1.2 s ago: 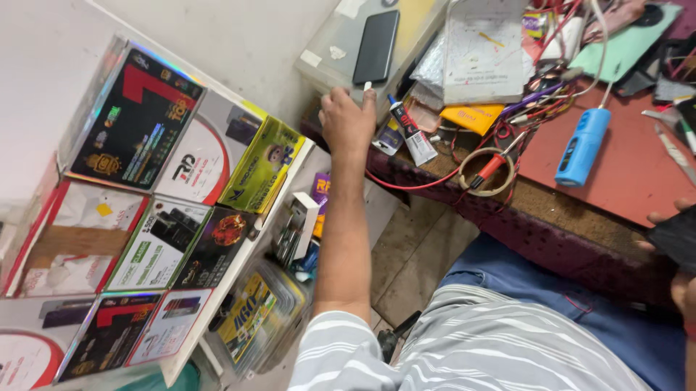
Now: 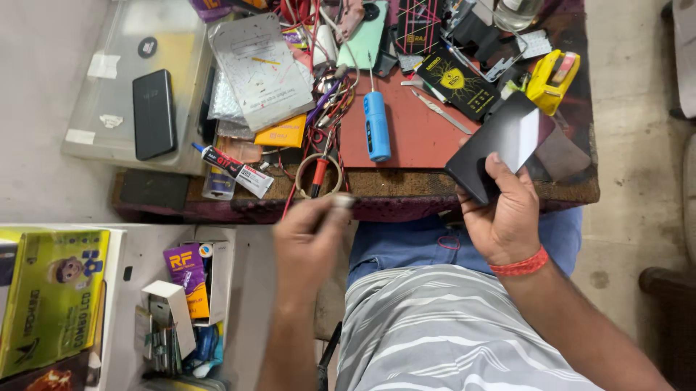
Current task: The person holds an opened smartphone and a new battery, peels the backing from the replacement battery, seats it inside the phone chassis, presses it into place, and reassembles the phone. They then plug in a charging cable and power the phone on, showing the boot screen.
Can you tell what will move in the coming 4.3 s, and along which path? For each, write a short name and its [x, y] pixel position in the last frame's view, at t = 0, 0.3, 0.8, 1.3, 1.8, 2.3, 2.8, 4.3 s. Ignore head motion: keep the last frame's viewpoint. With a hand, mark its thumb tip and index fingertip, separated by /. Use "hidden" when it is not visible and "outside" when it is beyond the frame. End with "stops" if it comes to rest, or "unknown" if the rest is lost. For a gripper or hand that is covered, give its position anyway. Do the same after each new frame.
black smartphone with open back: [500, 147] [491, 167] [487, 173] [507, 169] [512, 161] [443, 171] [396, 199] [412, 207]
red charging cable with white plug: [288, 206] [328, 234] [323, 240] [321, 238] [327, 238] [326, 243] [335, 233] [341, 240]
left hand: [337, 205]/[334, 195] [445, 214]/[453, 211] [437, 214]/[445, 218] [438, 215]/[443, 219] [439, 212]/[443, 215] [412, 191]/[405, 161] [353, 169]/[421, 164] [382, 171]/[435, 171]
right hand: [499, 158]/[499, 142] [488, 175]/[484, 172] [479, 184]/[483, 177] [484, 188]/[497, 173] [470, 192]/[492, 172] [428, 205]/[433, 184] [398, 247]/[424, 198] [411, 234]/[418, 190]

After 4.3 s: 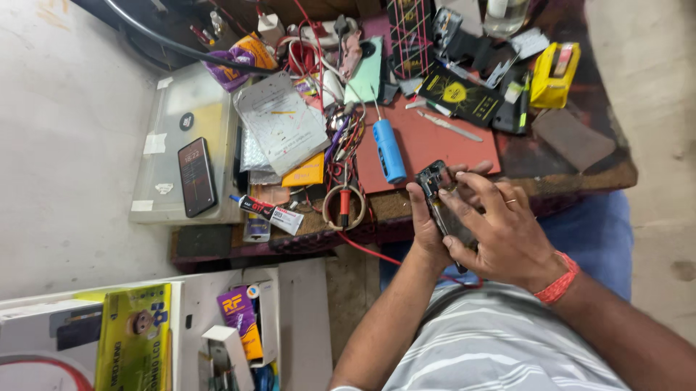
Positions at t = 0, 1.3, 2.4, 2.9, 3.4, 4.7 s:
black smartphone with open back: [448, 212] [489, 145] [474, 149] [479, 151] [479, 152] [466, 127]
red charging cable with white plug: [383, 256] [384, 249] [370, 246] [374, 249] [374, 248] hidden
left hand: [411, 182]/[465, 173] [462, 158]/[461, 129] [453, 157]/[454, 131] [456, 161]/[456, 134] [456, 159]/[457, 133] [454, 124]/[464, 85]
right hand: [452, 239]/[450, 193] [495, 164]/[484, 147] [477, 165]/[469, 149] [482, 170]/[474, 152] [482, 168]/[474, 151] [465, 139]/[448, 129]

